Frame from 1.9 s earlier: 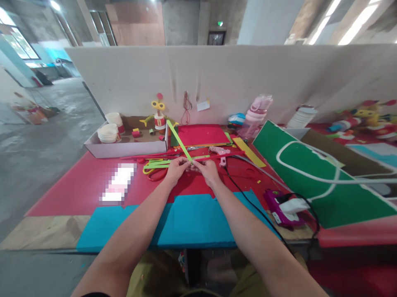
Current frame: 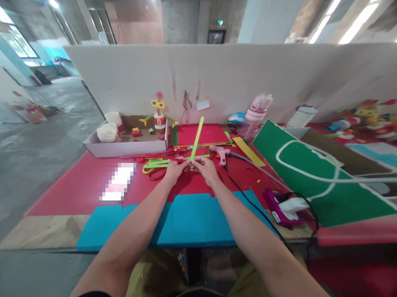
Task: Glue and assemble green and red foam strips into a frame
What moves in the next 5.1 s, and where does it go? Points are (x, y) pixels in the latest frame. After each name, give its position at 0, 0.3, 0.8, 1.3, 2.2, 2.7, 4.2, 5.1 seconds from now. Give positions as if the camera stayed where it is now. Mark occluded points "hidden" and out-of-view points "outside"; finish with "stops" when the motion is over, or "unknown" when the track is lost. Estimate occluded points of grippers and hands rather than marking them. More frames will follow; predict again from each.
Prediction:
green foam strip: (197, 139) (209, 145) (213, 151) (213, 147) (213, 145) (215, 146) (189, 178) (166, 155)
red foam strip: (174, 157) (172, 150) (178, 143) (178, 146) (175, 148) (175, 147) (173, 144) (194, 136)

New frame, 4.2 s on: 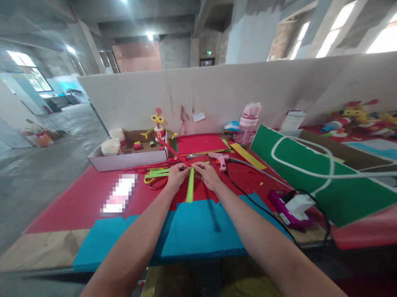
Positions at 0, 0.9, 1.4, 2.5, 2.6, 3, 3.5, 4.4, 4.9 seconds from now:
green foam strip: (190, 185) (167, 163) (166, 164) (175, 154) (176, 154) (177, 154) (178, 154) (174, 153) (181, 152)
red foam strip: (172, 152) (192, 143) (195, 145) (205, 159) (206, 160) (206, 159) (203, 156) (207, 158) (209, 158)

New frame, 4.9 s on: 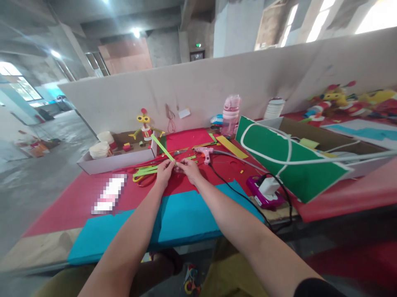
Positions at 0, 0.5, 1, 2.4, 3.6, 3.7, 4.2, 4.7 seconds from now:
green foam strip: (164, 149) (161, 148) (168, 148) (164, 149) (165, 147) (171, 142) (170, 142) (171, 147)
red foam strip: (191, 153) (191, 152) (193, 154) (192, 153) (158, 174) (157, 166) (156, 168) (155, 169)

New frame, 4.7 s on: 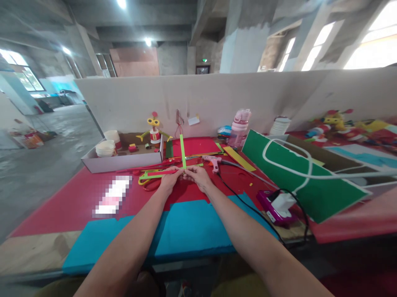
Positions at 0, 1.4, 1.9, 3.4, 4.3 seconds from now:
green foam strip: (183, 152) (204, 159) (202, 157) (167, 174) (165, 164)
red foam strip: (165, 173) (174, 154) (173, 154) (185, 148) (192, 153)

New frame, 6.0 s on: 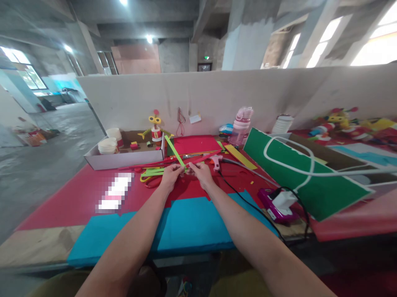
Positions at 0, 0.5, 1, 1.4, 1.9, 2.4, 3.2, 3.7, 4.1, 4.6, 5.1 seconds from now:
green foam strip: (175, 151) (176, 152) (176, 151) (190, 149) (190, 149) (189, 150) (199, 151) (204, 159) (204, 160) (170, 175) (167, 165)
red foam strip: (205, 160) (204, 161) (171, 179) (170, 163) (169, 164) (168, 165) (174, 155) (179, 150) (180, 152) (181, 153) (187, 149)

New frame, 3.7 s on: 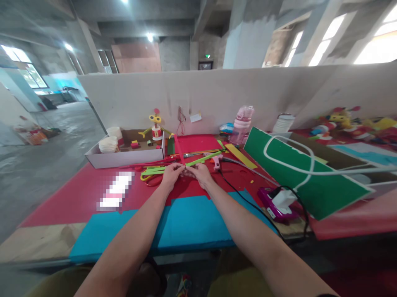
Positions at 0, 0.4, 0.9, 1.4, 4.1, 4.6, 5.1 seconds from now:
green foam strip: (204, 158) (204, 159) (170, 173) (167, 164) (167, 165) (172, 155) (174, 154)
red foam strip: (179, 149) (180, 150) (181, 152) (187, 148) (191, 149) (198, 155) (199, 156)

